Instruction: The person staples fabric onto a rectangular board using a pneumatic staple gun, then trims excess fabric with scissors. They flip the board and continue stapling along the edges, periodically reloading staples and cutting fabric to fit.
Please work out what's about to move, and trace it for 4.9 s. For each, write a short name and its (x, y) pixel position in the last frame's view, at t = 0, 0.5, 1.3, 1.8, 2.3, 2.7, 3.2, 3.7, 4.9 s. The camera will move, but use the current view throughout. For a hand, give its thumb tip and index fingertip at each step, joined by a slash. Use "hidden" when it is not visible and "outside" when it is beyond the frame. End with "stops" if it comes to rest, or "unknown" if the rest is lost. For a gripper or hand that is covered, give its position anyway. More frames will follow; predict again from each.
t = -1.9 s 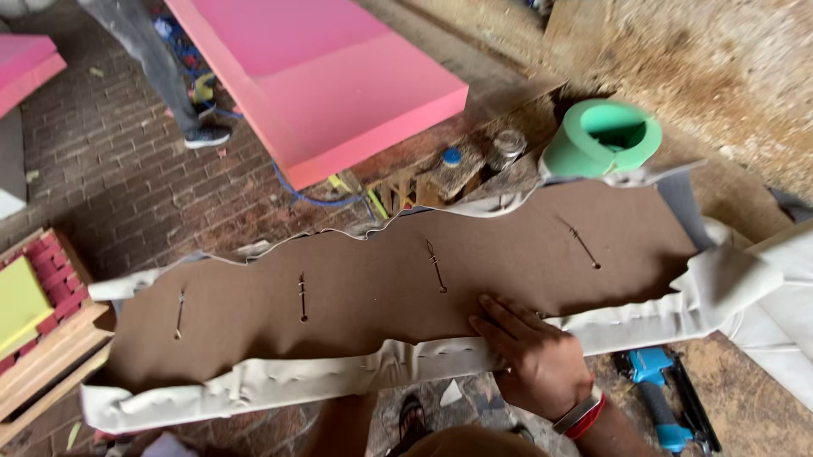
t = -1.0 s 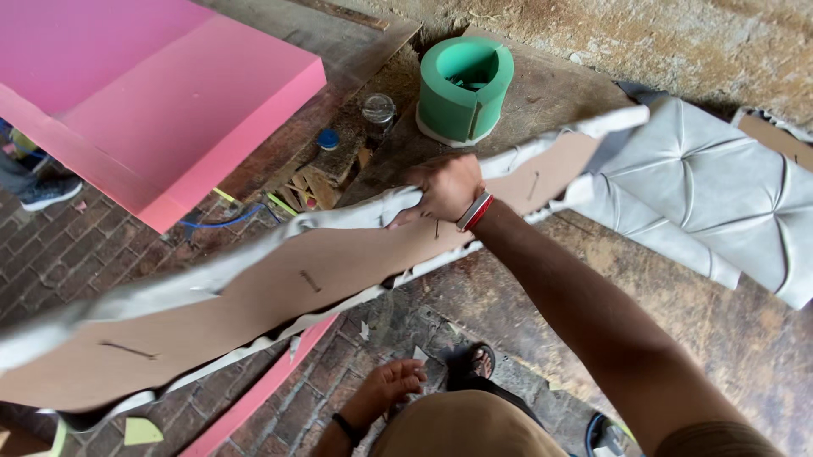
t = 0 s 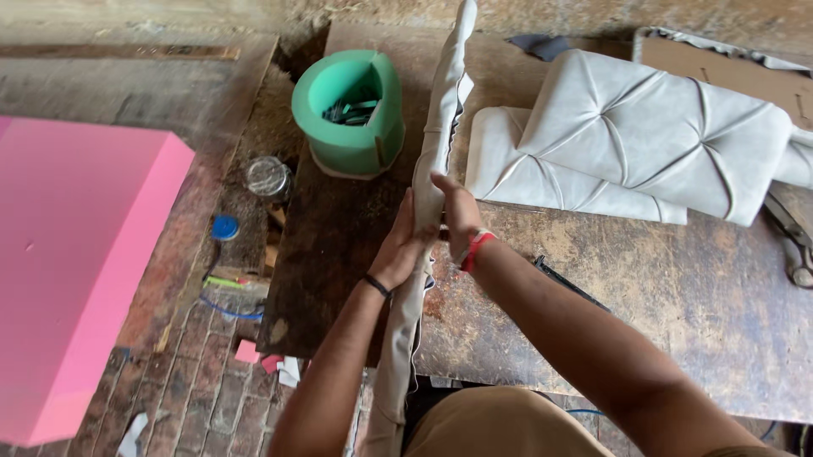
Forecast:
long board with white upholstery fabric: (414, 267) (399, 225) (427, 240) (421, 245) (423, 251) (426, 252) (423, 262) (422, 271) (398, 280)
blue pneumatic staple gun: (559, 282) (559, 282) (546, 294) (486, 172) (474, 203) (479, 235) (477, 253) stops
left hand: (428, 228)/(408, 190) (409, 191)/(394, 157) (423, 214)/(411, 159) (422, 213)/(410, 159) (426, 224)/(411, 161) (424, 278)/(408, 210) (418, 283)/(405, 208) (410, 289)/(395, 234) (419, 161)/(401, 139)
right hand: (441, 177)/(432, 197) (431, 155)/(411, 157) (535, 323)/(551, 285) (485, 194)/(489, 179) (474, 225)/(481, 218) (476, 256)/(487, 250) (470, 274)/(480, 266) (475, 278)/(486, 267) (438, 113)/(424, 126)

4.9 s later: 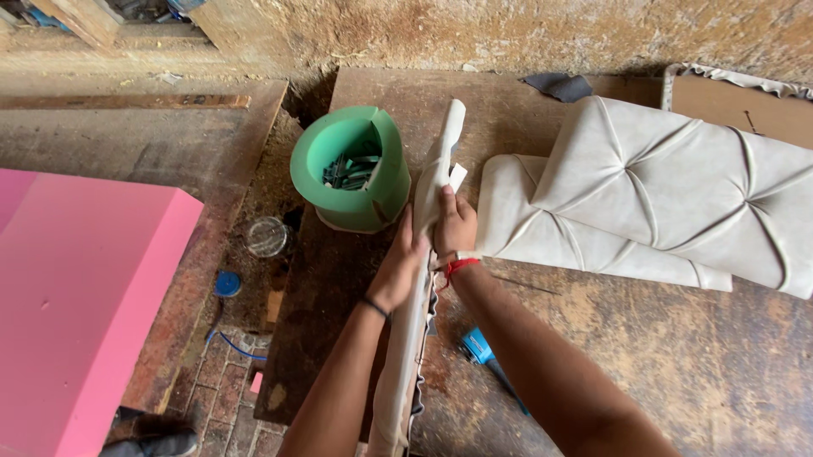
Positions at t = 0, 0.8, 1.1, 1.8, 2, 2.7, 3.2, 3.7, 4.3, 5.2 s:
long board with white upholstery fabric: (401, 368) (389, 384) (397, 384) (400, 388) (398, 385) (397, 389) (402, 395) (400, 401) (404, 395) (435, 246)
blue pneumatic staple gun: (489, 355) (489, 355) (509, 358) (539, 198) (533, 199) (520, 236) (517, 265) (508, 289) (494, 293) (543, 353)
left hand: (424, 241)/(407, 207) (424, 226)/(408, 174) (441, 227)/(430, 173) (444, 237)/(441, 179) (442, 239)/(440, 182) (441, 249)/(436, 184) (438, 314)/(421, 236) (431, 309)/(418, 237) (431, 322)/(409, 252) (437, 240)/(417, 203)
right hand: (447, 180)/(433, 191) (447, 289)/(459, 298) (496, 384)/(503, 345) (506, 214)/(508, 194) (502, 217)/(507, 195) (494, 255)/(499, 236) (493, 281)/(495, 259) (489, 300)/(489, 278) (483, 308)/(490, 295) (468, 352)/(464, 338)

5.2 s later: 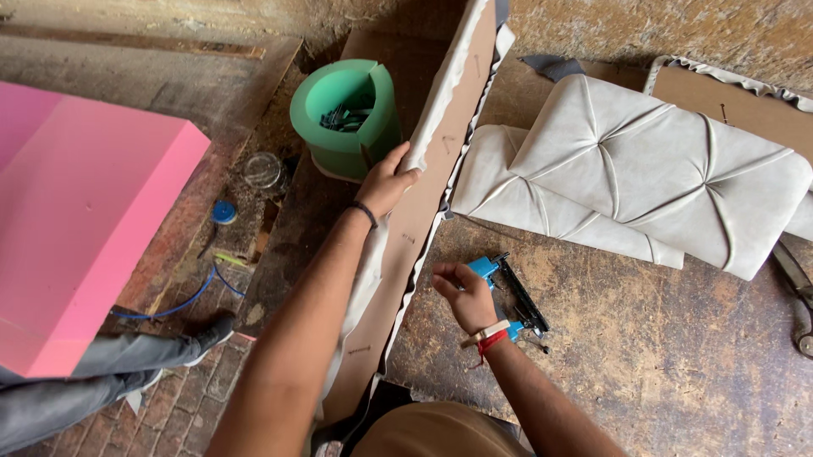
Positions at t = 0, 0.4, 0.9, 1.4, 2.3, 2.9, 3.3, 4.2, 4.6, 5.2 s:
long board with white upholstery fabric: (419, 184) (440, 182) (431, 172) (435, 174) (428, 188) (430, 188) (401, 195) stops
blue pneumatic staple gun: (506, 292) (506, 292) (506, 292) (493, 288) (463, 200) (478, 229) (502, 244) (492, 203) (483, 188) (490, 208)
left hand: (420, 176)/(408, 144) (415, 228)/(411, 199) (410, 212)/(400, 176) (413, 230)/(409, 174) (408, 230)/(400, 176) (417, 239)/(393, 183) (452, 247)/(452, 206) (462, 234)/(459, 185) (386, 187)/(387, 192) (368, 126)/(371, 126)
right hand: (435, 278)/(435, 269) (427, 202)/(427, 223) (426, 211)/(414, 208) (471, 308)/(490, 277) (471, 228)/(473, 219) (471, 251)/(471, 238) (505, 245)/(482, 237) (510, 215)/(487, 208) (513, 193)/(492, 185) (518, 219)/(497, 209)

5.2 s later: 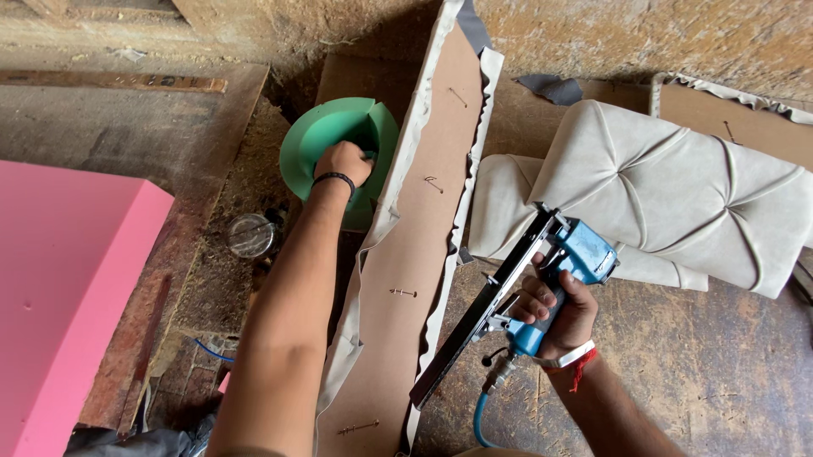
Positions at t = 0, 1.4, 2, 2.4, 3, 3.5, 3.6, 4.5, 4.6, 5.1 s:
blue pneumatic staple gun: (546, 273) (683, 417) (701, 423) (700, 424) (690, 425) (686, 425) (685, 423) (670, 410) (669, 411) (708, 415)
strip of metal staples: hidden (679, 355) (703, 365) (673, 376) (667, 393) (660, 349) (659, 347) (686, 384) (693, 385) hidden
left hand: (362, 165)/(365, 164) (677, 352)/(679, 353) (703, 371)/(697, 359) (678, 388)/(681, 365) (672, 401)/(689, 386) (695, 390)/(668, 362) (688, 391)/(660, 366) (686, 385)/(678, 373) (686, 394)/(674, 379) outside/(623, 412)
right hand: (566, 274)/(537, 262) (717, 422)/(684, 392) (734, 429)/(698, 404) (730, 430)/(695, 403) (721, 430)/(680, 403) (714, 430)/(676, 404) (713, 430)/(675, 405) (699, 417)/(668, 396) (697, 415)/(665, 394) (718, 409)/(694, 387)

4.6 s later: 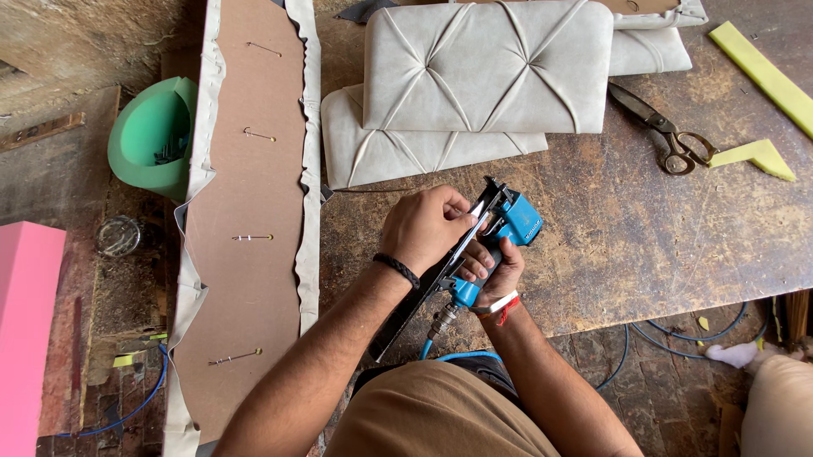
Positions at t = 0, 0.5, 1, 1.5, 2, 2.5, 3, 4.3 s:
long board with white upholstery fabric: (255, 185) (255, 185) (255, 185) (256, 178) (288, 176) (292, 167) stops
blue pneumatic staple gun: (486, 244) (503, 232) (391, 205) (332, 235) (344, 197) (328, 194) (319, 148) (340, 209)
left hand: (470, 218)/(462, 212) (432, 284)/(435, 255) (341, 213)/(376, 211) (217, 251)/(179, 231) (225, 192)/(247, 170) (261, 174)/(242, 152) (283, 191)/(246, 149) (277, 216)/(255, 198)
right hand: (506, 238)/(483, 232) (522, 226)/(502, 217) (402, 201)/(381, 202) (334, 259)/(335, 239) (350, 224)/(354, 206) (343, 212)/(342, 197) (339, 167)/(336, 146) (356, 227)/(359, 209)

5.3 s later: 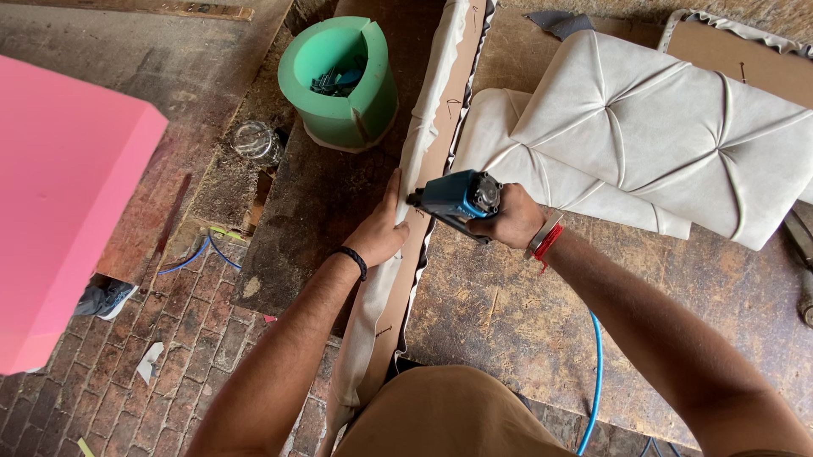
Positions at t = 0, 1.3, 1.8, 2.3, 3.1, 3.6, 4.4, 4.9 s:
long board with white upholstery fabric: (426, 155) (434, 143) (417, 162) (418, 152) (414, 148) (390, 158) (378, 165) (359, 157)
blue pneumatic staple gun: (457, 199) (477, 286) (439, 310) (445, 255) (402, 324) (416, 290) (396, 316) (473, 292)
left hand: (408, 227)/(391, 166) (393, 246)/(382, 202) (384, 276)/(369, 233) (390, 284)/(373, 225) (342, 291)/(358, 278) (356, 325)/(340, 273) (351, 356)/(335, 280) (298, 331)/(294, 274)
right hand: (471, 230)/(473, 215) (480, 312)/(485, 302) (441, 335)/(456, 320) (456, 287)/(465, 260) (422, 345)/(430, 333) (424, 320)/(443, 313) (411, 345)/(425, 335) (468, 321)/(484, 291)

